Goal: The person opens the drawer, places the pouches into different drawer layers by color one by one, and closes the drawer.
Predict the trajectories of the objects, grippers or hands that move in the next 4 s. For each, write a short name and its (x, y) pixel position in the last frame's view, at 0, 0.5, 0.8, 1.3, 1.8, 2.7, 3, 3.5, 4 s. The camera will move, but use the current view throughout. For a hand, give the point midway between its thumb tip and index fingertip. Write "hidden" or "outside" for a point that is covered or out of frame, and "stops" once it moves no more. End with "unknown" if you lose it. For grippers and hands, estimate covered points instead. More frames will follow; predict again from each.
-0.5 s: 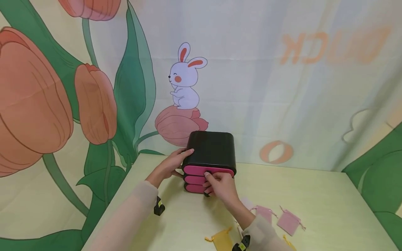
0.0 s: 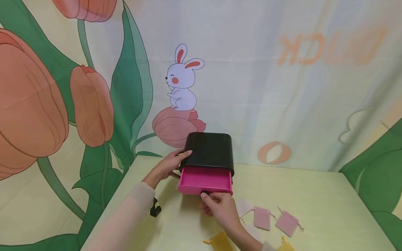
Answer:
white drawstring pouch: (253, 233) (253, 233) (249, 234) (243, 235) (248, 242) (201, 177) (196, 180) (194, 183) (195, 183)
right hand: (201, 191) (201, 201) (218, 216) (236, 221) (241, 220) (209, 166) (203, 168) (205, 171) (237, 176)

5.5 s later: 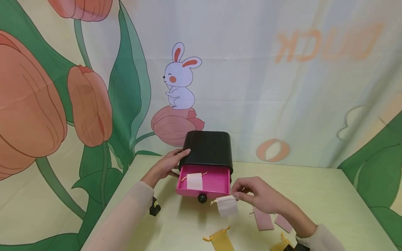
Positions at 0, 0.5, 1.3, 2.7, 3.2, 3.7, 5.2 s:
pink drawer with black knob: (203, 184) (203, 184) (203, 184) (206, 175) (206, 171) stops
pink drawer with black knob: hidden hidden hidden (197, 181) (197, 181) (204, 181) (204, 196)
white drawstring pouch: (227, 206) (215, 178) (214, 183) hidden hidden hidden hidden
right hand: (230, 190) (220, 167) (212, 174) (202, 177) (203, 181) (202, 183) (226, 207)

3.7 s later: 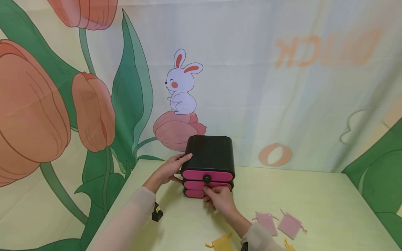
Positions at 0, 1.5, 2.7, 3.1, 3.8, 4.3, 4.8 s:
pink drawer with black knob: (206, 185) (205, 200) stops
pink drawstring pouch: (266, 223) hidden (262, 224) (232, 202) (199, 198) stops
right hand: (204, 187) (228, 212) (260, 206) (236, 188) (204, 186) (216, 187) (264, 194)

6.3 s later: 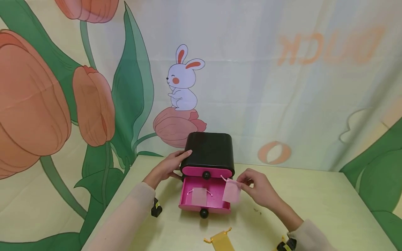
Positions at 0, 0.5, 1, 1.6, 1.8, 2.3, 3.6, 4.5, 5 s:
pink drawer with black knob: (205, 197) (205, 197) (205, 197) (205, 197) (206, 196) (207, 186) (207, 182) stops
pink drawer with black knob: hidden hidden hidden hidden hidden (196, 193) (206, 198) (205, 202) (205, 203)
pink drawstring pouch: (231, 192) (219, 194) (216, 198) (217, 198) (217, 198) hidden hidden hidden hidden
right hand: (235, 180) (221, 182) (216, 187) (200, 219) (201, 209) (203, 188) (202, 202) (202, 214) (213, 218)

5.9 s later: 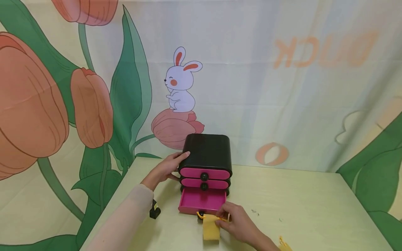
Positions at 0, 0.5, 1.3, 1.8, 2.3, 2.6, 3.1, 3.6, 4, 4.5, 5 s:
yellow drawstring pouch: (211, 228) (199, 200) (193, 201) stops
yellow drawstring pouch: (285, 246) (285, 246) (285, 246) (285, 246) (285, 246) (278, 245) (274, 244) (232, 204) (217, 200) (210, 202) (210, 202)
right hand: (214, 212) (204, 189) (207, 191) (254, 210) (279, 237) (271, 231) (270, 228) (237, 192) (222, 188) (217, 189) unknown

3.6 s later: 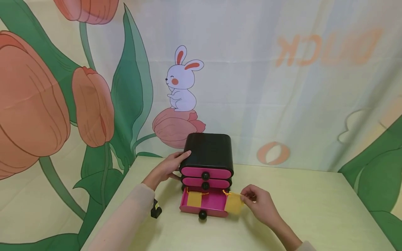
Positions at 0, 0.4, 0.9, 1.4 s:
yellow drawstring pouch: (234, 204) (218, 199) (212, 202) (211, 201)
right hand: (238, 191) (223, 187) (218, 189) unknown

